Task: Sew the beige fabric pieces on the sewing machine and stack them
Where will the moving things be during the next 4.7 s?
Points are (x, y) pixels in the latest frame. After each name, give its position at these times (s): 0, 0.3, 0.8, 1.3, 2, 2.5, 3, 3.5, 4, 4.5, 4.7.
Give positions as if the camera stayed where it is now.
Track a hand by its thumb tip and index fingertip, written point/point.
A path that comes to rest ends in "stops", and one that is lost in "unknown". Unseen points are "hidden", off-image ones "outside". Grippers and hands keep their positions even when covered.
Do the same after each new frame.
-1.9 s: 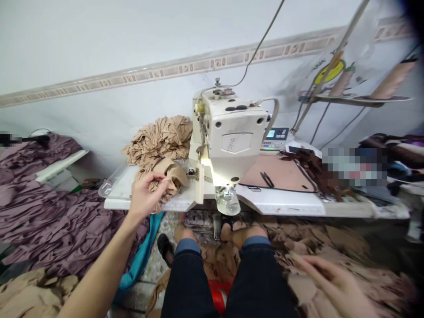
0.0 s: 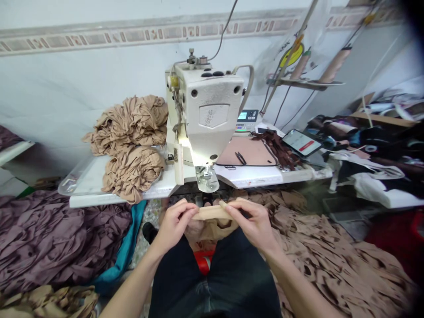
beige fabric piece: (212, 224) (211, 214) (213, 204) (209, 199) (198, 193) (214, 255) (218, 241) (214, 223) (213, 226) (213, 208) (214, 204)
left hand: (195, 208)/(200, 213) (198, 193)/(201, 201) (201, 177)/(195, 177) (196, 177)/(192, 179) (188, 191)/(187, 199) (209, 233)/(207, 238) (205, 228)/(207, 223) (201, 211)/(204, 212) (198, 207)/(204, 209) (201, 185)/(196, 192) (201, 179)/(194, 181)
right hand: (226, 205)/(225, 215) (226, 186)/(226, 194) (230, 175)/(230, 182) (228, 183)/(226, 189) (196, 204)/(193, 197) (211, 260)/(227, 258) (219, 223)/(222, 232) (221, 205)/(221, 214) (222, 202)/(222, 212) (220, 182)/(222, 191) (222, 176)/(224, 186)

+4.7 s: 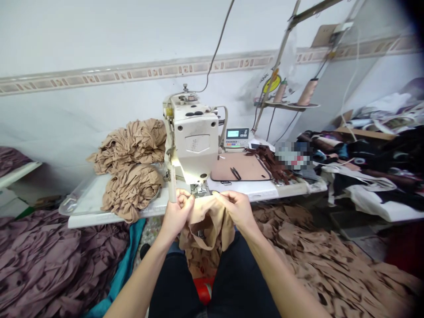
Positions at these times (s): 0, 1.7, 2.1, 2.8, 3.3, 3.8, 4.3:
beige fabric piece: (208, 221) (263, 254) hidden hidden hidden hidden hidden
beige fabric piece: hidden (115, 176) (151, 212) (221, 271) (207, 255) (207, 238) (207, 223)
left hand: (195, 196)/(189, 198) (109, 171)/(111, 173) (148, 200)/(146, 196) (203, 271)/(200, 279) (192, 241)/(196, 235) (191, 222)/(195, 230) (196, 202)/(191, 208)
right hand: (215, 193)/(218, 203) (255, 240)/(256, 241) (182, 276)/(191, 293) (213, 267)/(216, 270) (215, 237)/(216, 249) (221, 215)/(219, 223) (223, 196)/(224, 206)

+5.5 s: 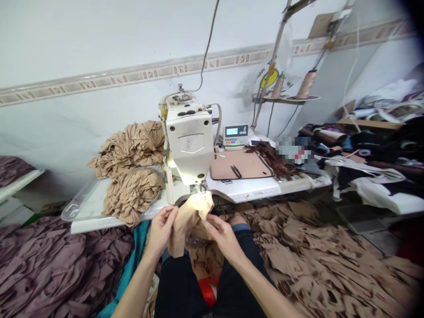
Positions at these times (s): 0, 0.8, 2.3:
beige fabric piece: (191, 216) (221, 300) (210, 228)
left hand: (178, 211)/(179, 213) (217, 280)/(211, 283) (195, 208)/(194, 217)
right hand: (205, 224)/(201, 219) (208, 277)/(221, 288) (214, 200)/(215, 206)

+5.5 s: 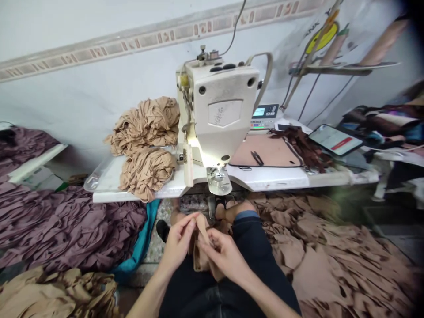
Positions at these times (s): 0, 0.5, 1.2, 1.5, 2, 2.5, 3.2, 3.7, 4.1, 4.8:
beige fabric piece: (204, 247) (223, 250) (223, 241) (224, 221) (226, 204) (219, 204) (210, 206) (230, 285) (226, 249) (226, 222)
left hand: (197, 224)/(200, 216) (216, 243)/(213, 251) (209, 222)/(214, 227) (210, 196)/(212, 204) (211, 178)/(204, 178) (206, 180)/(202, 184) (197, 202)/(198, 207) (234, 269)/(227, 268) (214, 235)/(215, 232) (211, 198)/(214, 207)

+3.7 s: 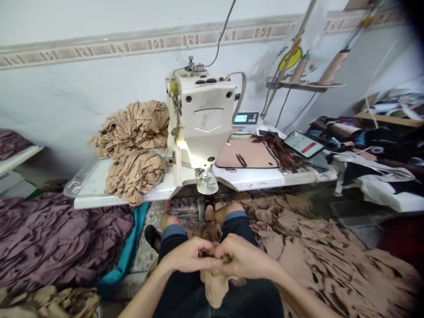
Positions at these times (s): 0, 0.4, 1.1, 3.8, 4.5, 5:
beige fabric piece: (217, 278) (213, 245) (213, 219) hidden hidden hidden
beige fabric piece: hidden hidden hidden (109, 161) (209, 258) (212, 256)
left hand: (220, 263)/(214, 263) (202, 233)/(203, 230) (199, 197)/(202, 206) (96, 146)/(98, 154) (196, 252)/(191, 261) (211, 248)/(207, 254)
right hand: (217, 271)/(231, 277) (220, 228)/(223, 238) (222, 192)/(223, 202) unknown

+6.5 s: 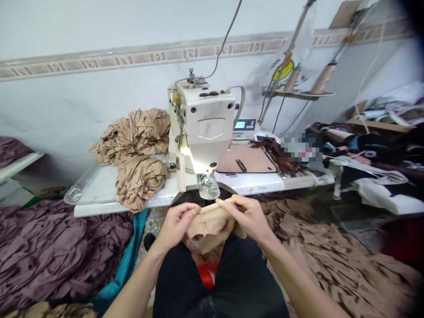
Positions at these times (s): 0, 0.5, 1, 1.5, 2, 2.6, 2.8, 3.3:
beige fabric piece: (211, 227) (214, 210) (215, 206) (193, 216) (209, 225) (219, 269) (217, 255) (215, 243)
left hand: (197, 209)/(202, 213) (200, 189)/(195, 194) (204, 179)/(197, 182) (182, 199)/(180, 205) (196, 220)/(193, 230) (214, 255)/(211, 261) (211, 241)/(209, 246) (201, 225)/(206, 221)
right hand: (221, 203)/(222, 212) (223, 185)/(226, 196) (225, 181)/(226, 191) (219, 217)/(216, 224) (204, 220)/(204, 232) (221, 251)/(225, 261) (220, 235)/(222, 244) (223, 219)/(227, 231)

